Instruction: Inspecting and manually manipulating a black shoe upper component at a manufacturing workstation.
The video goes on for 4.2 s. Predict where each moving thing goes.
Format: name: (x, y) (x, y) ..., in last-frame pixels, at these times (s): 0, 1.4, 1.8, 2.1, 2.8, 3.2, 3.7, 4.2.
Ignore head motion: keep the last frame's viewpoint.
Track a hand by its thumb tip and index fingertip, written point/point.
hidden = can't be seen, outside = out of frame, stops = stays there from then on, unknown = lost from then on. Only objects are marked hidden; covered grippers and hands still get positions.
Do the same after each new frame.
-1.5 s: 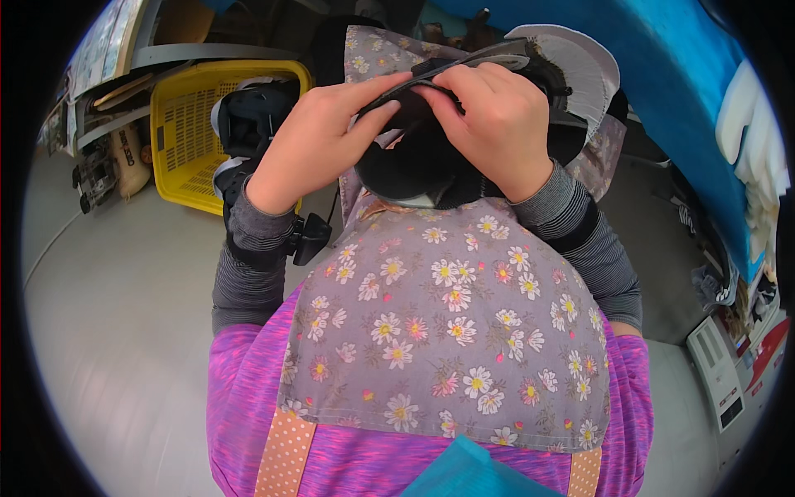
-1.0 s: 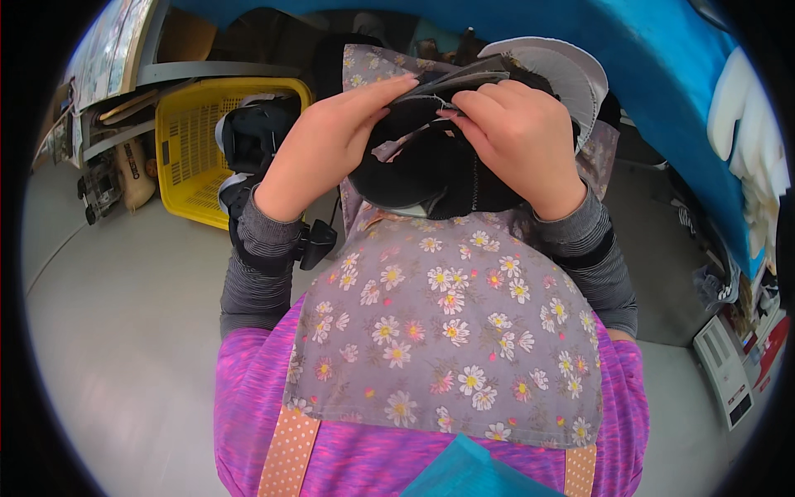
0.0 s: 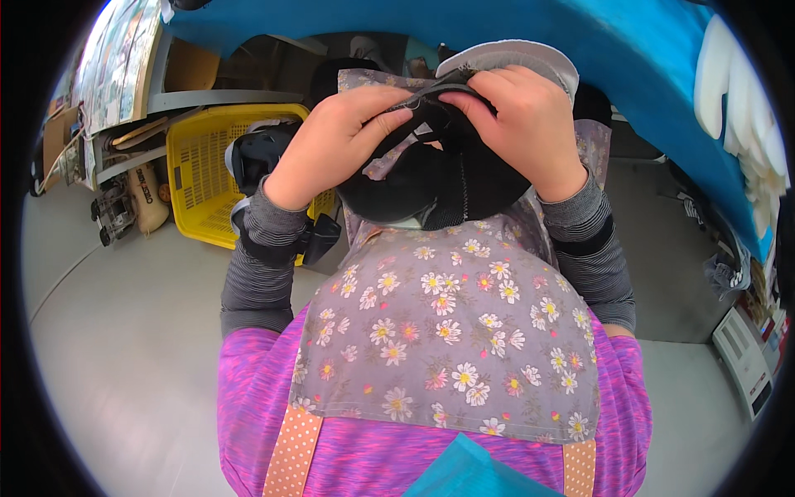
black shoe upper with grey-white edge: (450, 147) (286, 62) (284, 100) (333, 207) (339, 207) (338, 206) (331, 174) (326, 196)
left hand: (404, 113)/(406, 93) (202, 83)/(236, 114) (310, 194)/(338, 182) (309, 152)/(321, 128) (328, 154)/(313, 163) (337, 158)/(327, 156) (272, 155)/(253, 140) (398, 209)/(390, 206)
right hand: (450, 98)/(474, 94) (506, 29)/outside (419, 80)/(419, 28) (398, 144)/(388, 127) (397, 140)/(398, 136) (406, 139)/(409, 140) (411, 139)/(419, 135) (404, 154)/(406, 150)

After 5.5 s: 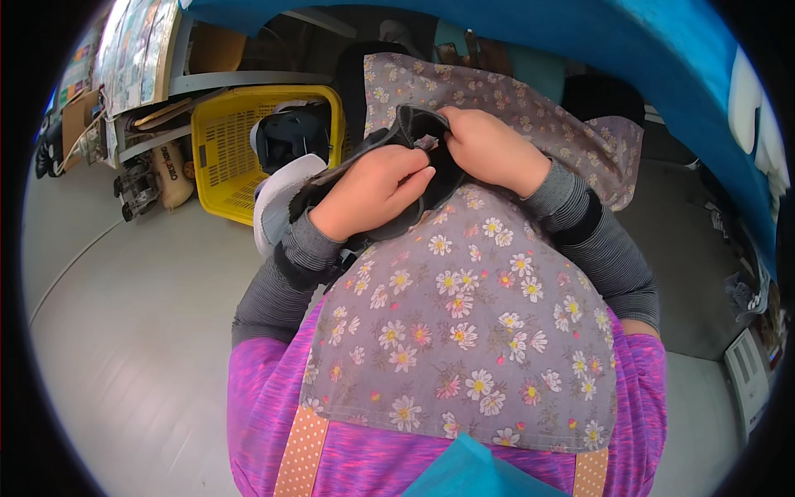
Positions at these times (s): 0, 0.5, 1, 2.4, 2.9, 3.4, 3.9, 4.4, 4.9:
black shoe upper with grey-white edge: (363, 176) (352, 140) (328, 148) (330, 163) (334, 168) (338, 160) stops
left hand: (429, 171)/(414, 172) (414, 153)/(407, 147) (363, 206)/(337, 211) (366, 142)/(373, 110) (402, 176)/(394, 173) (386, 128)/(377, 128) (390, 119)/(375, 117) (396, 111)/(385, 106) (382, 109)/(371, 106)
right hand: (445, 138)/(445, 126) (385, 85)/(386, 78) (368, 90)/(366, 81) (413, 143)/(413, 118) (429, 136)/(415, 124) (416, 132)/(428, 124) (416, 131)/(429, 126) (407, 115)/(391, 93) (396, 113)/(401, 105)

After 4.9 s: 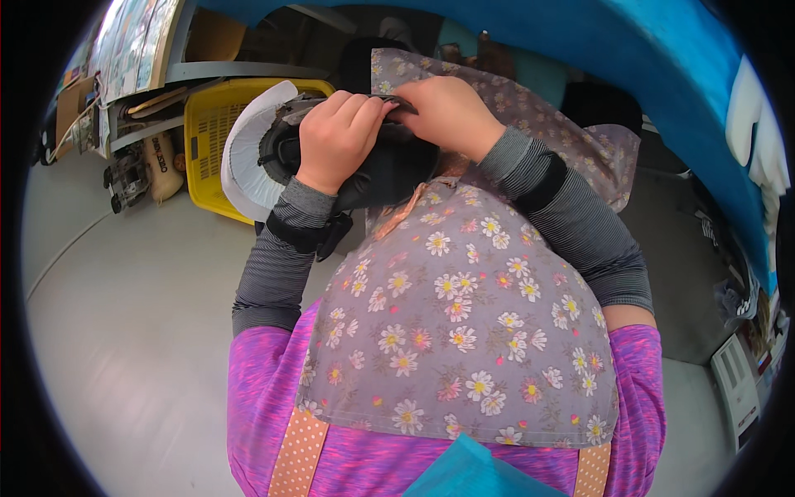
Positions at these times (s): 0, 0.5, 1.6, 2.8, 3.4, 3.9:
black shoe upper with grey-white edge: (338, 149) (357, 148) (364, 122) (355, 120) (356, 119) (361, 110)
left hand: (388, 105)/(377, 102) (371, 100)/(353, 82) (383, 96)/(378, 92) (338, 72)/(329, 64) (343, 70)/(329, 62) (357, 62)/(333, 52)
right hand: (400, 110)/(404, 102) (417, 89)/(419, 84) (420, 91)/(411, 67) (403, 90)/(390, 72) (406, 90)/(398, 73) (378, 61)/(405, 70)

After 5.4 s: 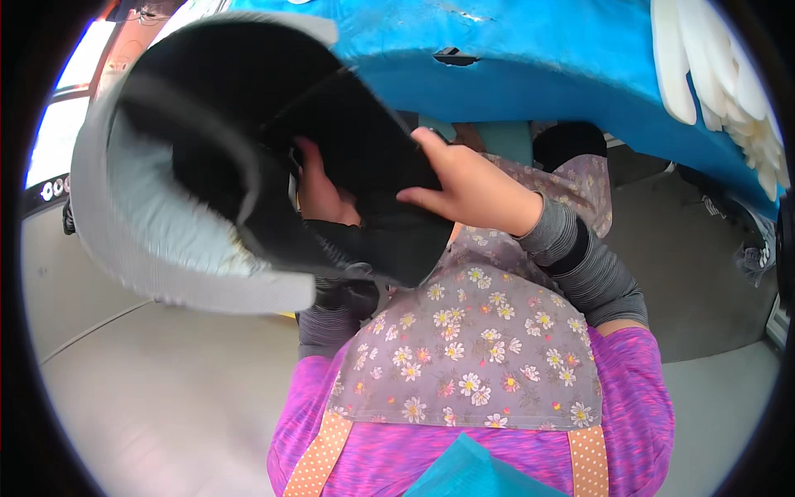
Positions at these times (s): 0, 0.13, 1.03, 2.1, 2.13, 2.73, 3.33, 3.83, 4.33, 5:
black shoe upper with grey-white edge: (255, 168) (250, 171) (283, 288) (386, 295) (380, 293) (371, 297) (375, 282) (407, 221) (435, 213) (534, 105)
left hand: (295, 138)/(333, 118) (293, 141)/(329, 120) (322, 149)/(354, 130) (319, 155)/(329, 140) (322, 154)/(337, 140) (334, 154)/(362, 142) (348, 144)/(363, 122) (368, 140)/(387, 124) (396, 146)/(417, 128) (379, 130)/(355, 98)
right hand: (409, 199)/(411, 151) (406, 209)/(401, 163) (405, 195)/(407, 170) (389, 195)/(414, 162) (389, 195)/(414, 164) (379, 169)/(404, 141) (379, 121)/(410, 119) (414, 140)/(421, 133) (431, 171)/(427, 159) (474, 124)/(467, 121)

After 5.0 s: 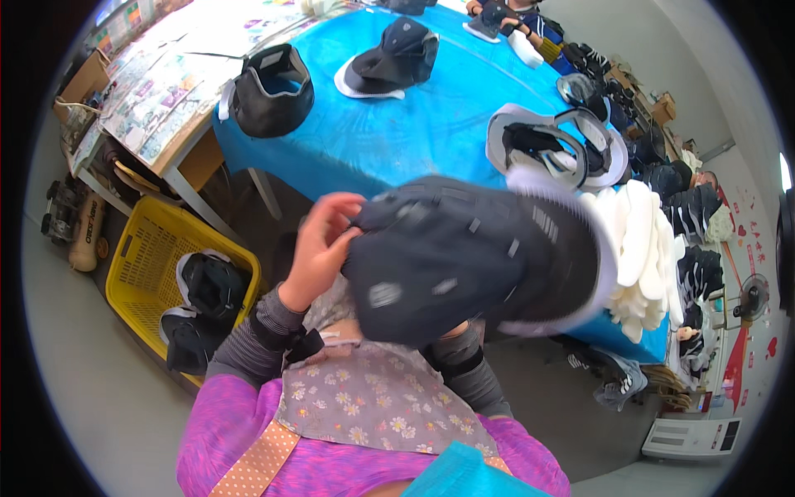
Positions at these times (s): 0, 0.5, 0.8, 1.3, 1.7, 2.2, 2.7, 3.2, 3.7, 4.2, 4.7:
black shoe upper with grey-white edge: (466, 258) (417, 290) (424, 305) (409, 344) (414, 351) (402, 344) (403, 338) (410, 340) (423, 306) (391, 332) (388, 323)
left hand: (363, 232)/(355, 200) (389, 279)/(357, 267) (411, 339)/(385, 296) (394, 363)/(406, 334) (386, 341)/(378, 320) (377, 332)/(369, 314) (385, 328)/(393, 314) (387, 355)/(378, 337) (382, 349)/(366, 328) (369, 336)/(363, 322) (344, 322)/(344, 308)
right hand: (419, 257)/(413, 254) (410, 392)/(389, 358) (434, 351)/(449, 285) (425, 375)/(441, 341) (403, 348)/(420, 329) (393, 345)/(399, 324) (410, 346)/(419, 320) (420, 357)/(439, 351) (411, 356)/(422, 334) (387, 342)/(398, 328) (391, 340)/(403, 327)

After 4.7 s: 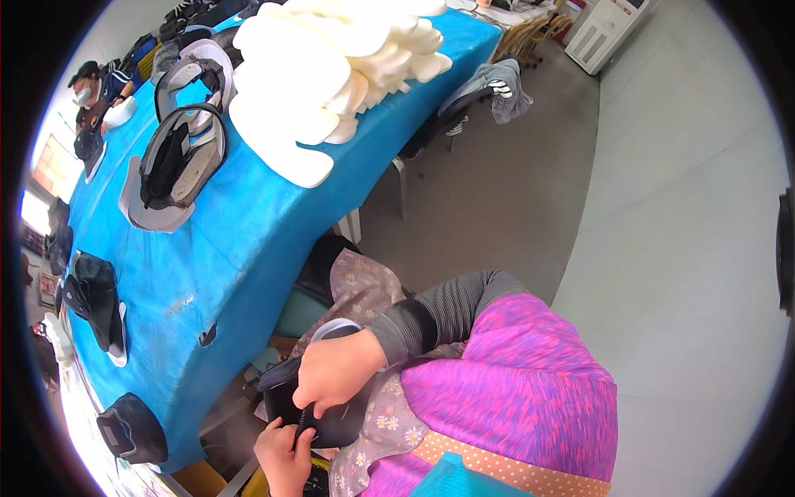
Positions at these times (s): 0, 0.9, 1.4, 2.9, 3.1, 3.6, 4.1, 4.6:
black shoe upper with grey-white edge: (313, 400) (312, 414) (308, 416) (316, 419) stops
left hand: (309, 435)/(297, 431) (302, 438)/(285, 427) (308, 433)/(298, 425) (326, 419)/(307, 409) (326, 432)/(303, 421) (327, 429)/(305, 432) (323, 441)/(300, 440) (297, 431)/(289, 427)
right hand: (324, 413)/(314, 396) (319, 428)/(321, 399) (330, 435)/(330, 404) (346, 415)/(337, 390) (346, 416)/(338, 394) (340, 420)/(332, 404) (349, 422)/(340, 400) (337, 420)/(335, 399)

